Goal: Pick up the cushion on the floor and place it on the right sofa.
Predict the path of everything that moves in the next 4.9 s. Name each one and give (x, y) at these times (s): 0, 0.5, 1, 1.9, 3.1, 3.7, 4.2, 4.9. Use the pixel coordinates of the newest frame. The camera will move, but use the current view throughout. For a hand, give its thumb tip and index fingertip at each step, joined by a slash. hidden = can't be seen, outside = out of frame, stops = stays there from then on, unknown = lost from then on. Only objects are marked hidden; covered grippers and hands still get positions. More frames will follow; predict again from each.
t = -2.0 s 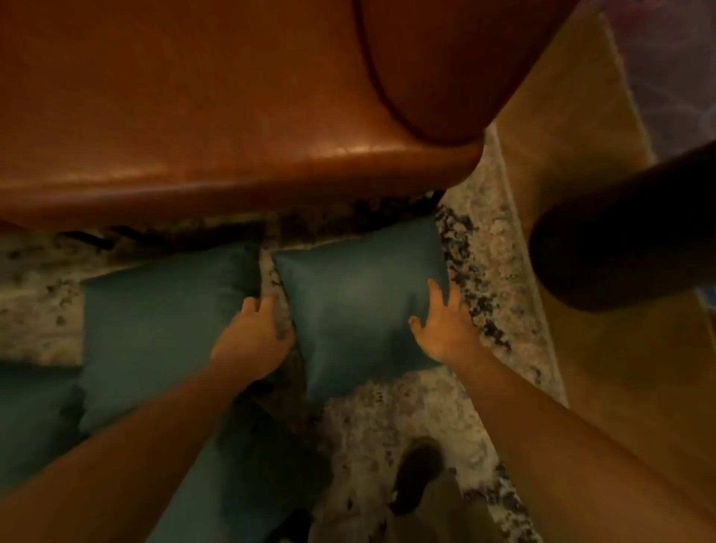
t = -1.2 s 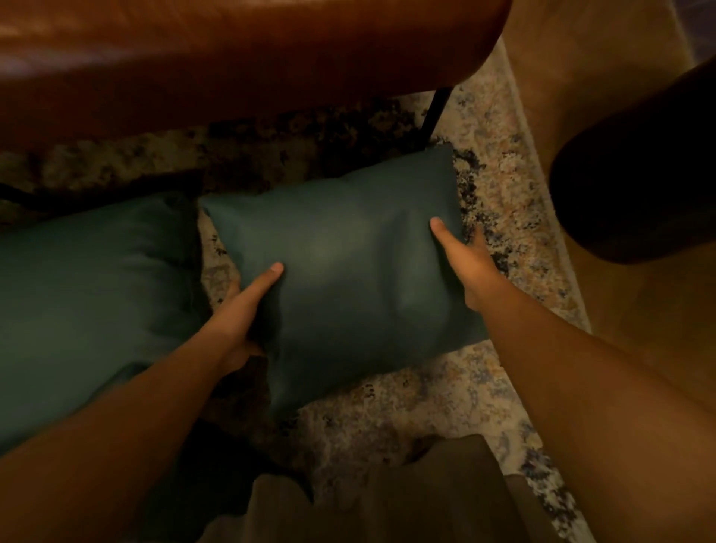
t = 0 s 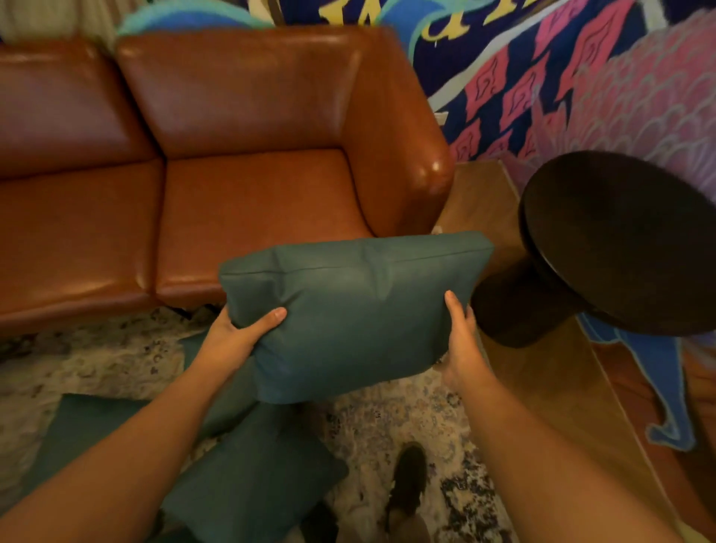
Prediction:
teal square cushion: (352, 316) (298, 355) (262, 227) (403, 133) (246, 99) (271, 90) (280, 106) (284, 109)
left hand: (284, 310)/(267, 293) (174, 367)/(175, 344) (13, 117)/(65, 139) (227, 4)/(273, 62) (108, 7)/(125, 69) (210, 36)/(196, 45) (232, 54)/(201, 62) (235, 58)/(191, 37)
right hand: (443, 291)/(457, 300) (446, 266)/(461, 270) (472, 191)/(451, 228) (536, 67)/(522, 93) (328, 17)/(345, 45) (332, 31)/(347, 56) (329, 51)/(343, 71) (330, 53)/(352, 68)

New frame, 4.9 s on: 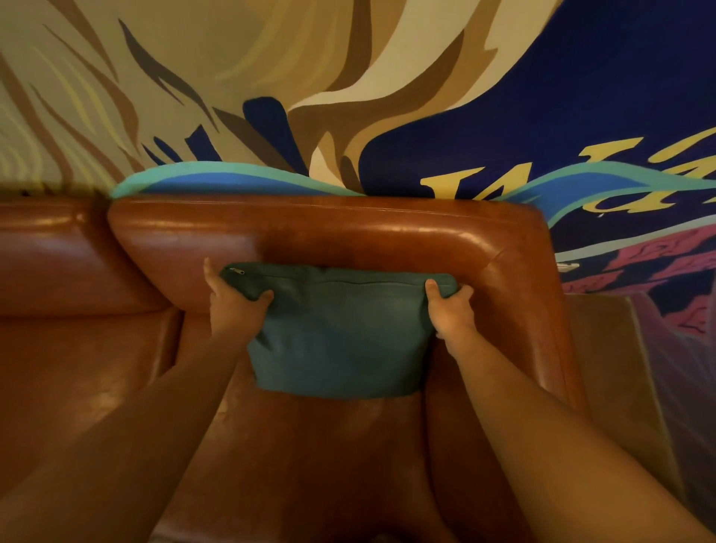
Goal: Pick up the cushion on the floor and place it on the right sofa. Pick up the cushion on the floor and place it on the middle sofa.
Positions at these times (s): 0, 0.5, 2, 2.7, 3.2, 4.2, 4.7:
left hand: (271, 294)/(205, 261) (266, 352)/(220, 307) outside unknown
right hand: (428, 277)/(458, 286) (403, 332)/(433, 302) outside outside outside outside outside

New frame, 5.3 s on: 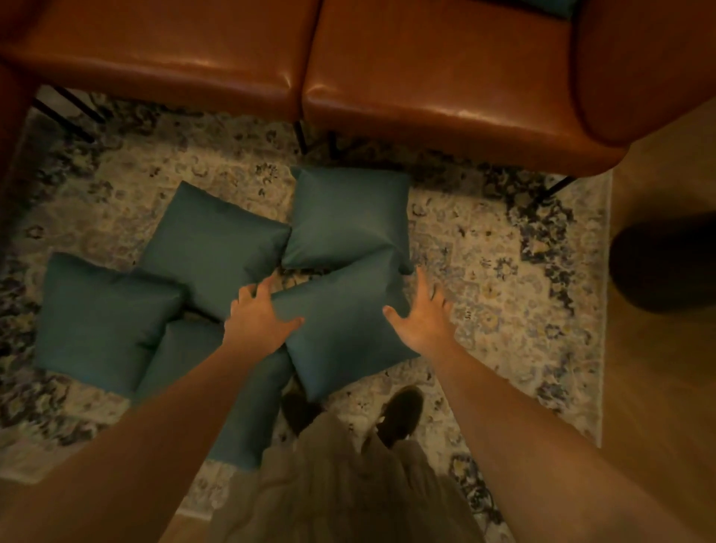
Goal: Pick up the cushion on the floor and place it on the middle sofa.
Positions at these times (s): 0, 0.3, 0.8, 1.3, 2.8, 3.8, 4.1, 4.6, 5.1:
teal square cushion: (345, 324) (345, 324) (341, 318) (340, 316) (280, 162) (512, 15) outside outside outside
left hand: (302, 321)/(268, 279) (307, 320)/(279, 292) (299, 296)/(258, 299) (300, 299)/(272, 304) outside unknown
right hand: (384, 305)/(422, 267) (378, 300)/(412, 273) (371, 290)/(401, 284) (377, 293)/(398, 291) (631, 29)/(560, 90) outside outside outside outside

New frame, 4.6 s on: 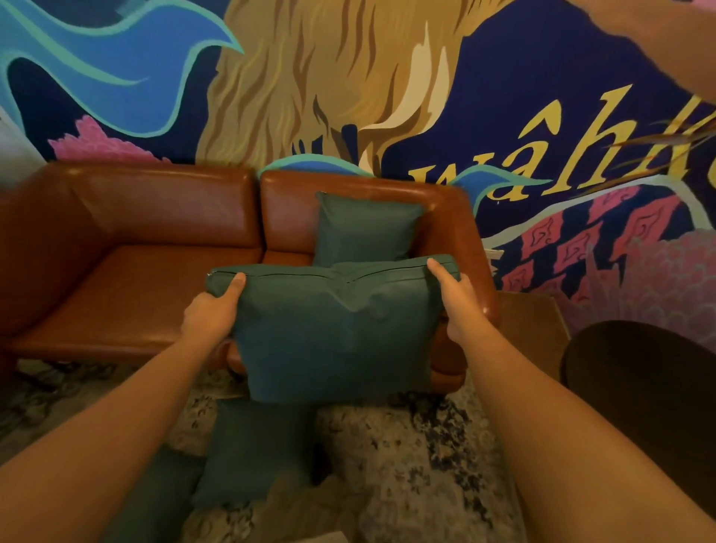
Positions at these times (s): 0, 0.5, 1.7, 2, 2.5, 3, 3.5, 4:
teal square cushion: (336, 330) (286, 286) (252, 228) stops
left hand: (240, 270)/(229, 304) (193, 227)/(190, 253) (201, 177)/(188, 191) (210, 177)/(194, 191) (221, 190)/(211, 190) (223, 190)/(201, 188) (212, 198)/(194, 188) (161, 219)/(139, 204)
right hand: (429, 264)/(444, 270) (349, 227)/(365, 228) (294, 189)/(311, 200) (292, 194)/(301, 200) (293, 193)/(301, 200) (293, 195)/(304, 206) (272, 197)/(295, 196) (226, 206)/(254, 201)

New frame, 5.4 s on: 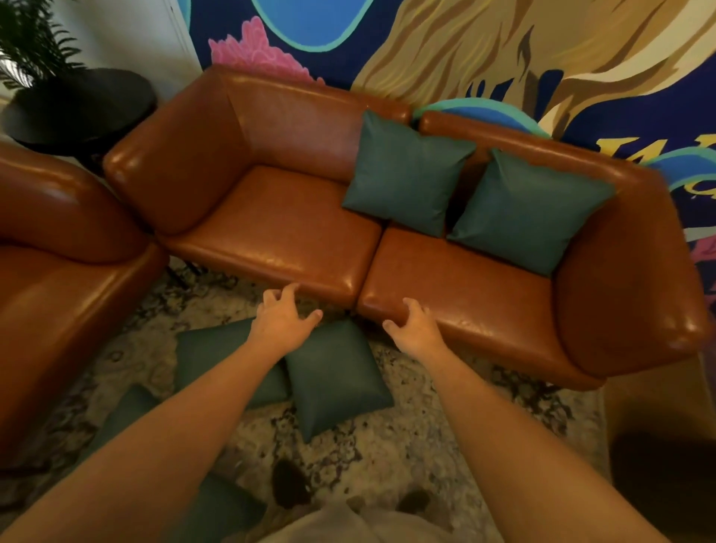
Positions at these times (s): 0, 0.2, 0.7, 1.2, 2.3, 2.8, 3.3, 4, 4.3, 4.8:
teal square cushion: (338, 376) (338, 376) (338, 376) (338, 376) (329, 380) (318, 377) (298, 311) (291, 246) (294, 238) (276, 215)
left hand: (322, 309)/(296, 284) (290, 311)/(267, 289) (292, 320)/(273, 303) (309, 351)/(294, 337) (320, 374)/(301, 374) (305, 364)/(284, 365) (265, 303)/(243, 302) (224, 241)/(214, 230) (203, 218)/(204, 218) (136, 120)/(160, 147)
right hand: (384, 317)/(405, 296) (364, 329)/(388, 311) (352, 333)/(372, 318) (355, 351)/(378, 337) (351, 378)/(368, 369) (345, 373)/(366, 362) (322, 306)/(350, 307) (310, 207)/(354, 218) (322, 217)/(339, 209) (335, 244)/(337, 220)

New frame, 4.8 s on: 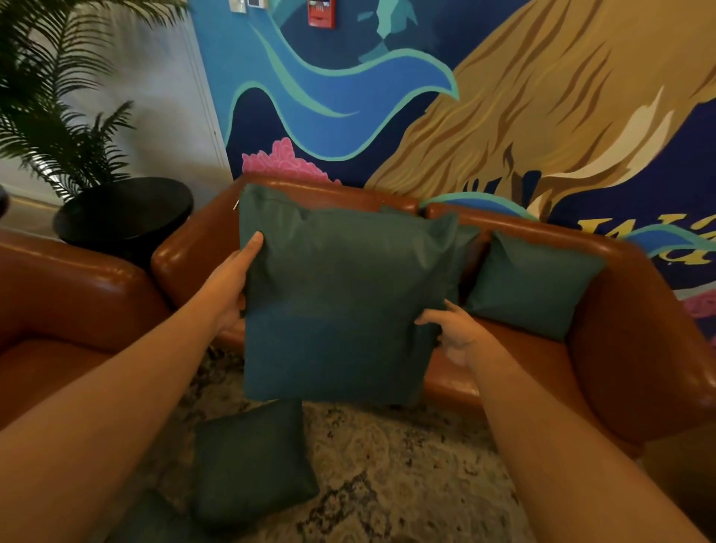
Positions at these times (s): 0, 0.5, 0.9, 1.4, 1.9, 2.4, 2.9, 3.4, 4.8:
teal square cushion: (341, 300) (367, 315) (387, 313) (398, 257) (347, 234) (292, 195) (304, 179) (307, 187) (308, 210)
left hand: (266, 234)/(267, 251) (326, 249)/(320, 253) (379, 253)/(373, 258) (410, 197)/(390, 199) (350, 204)/(333, 208) (291, 175)/(281, 188) (297, 151)/(289, 168) (273, 185)/(295, 155) (290, 204)/(299, 190)
right hand: (411, 323)/(410, 303) (456, 308)/(473, 279) (406, 266)/(420, 243) (419, 224)/(424, 226) (379, 188)/(382, 175) (287, 198)/(313, 189) (322, 184)/(321, 178) (325, 184)/(321, 181) (337, 208)/(347, 205)

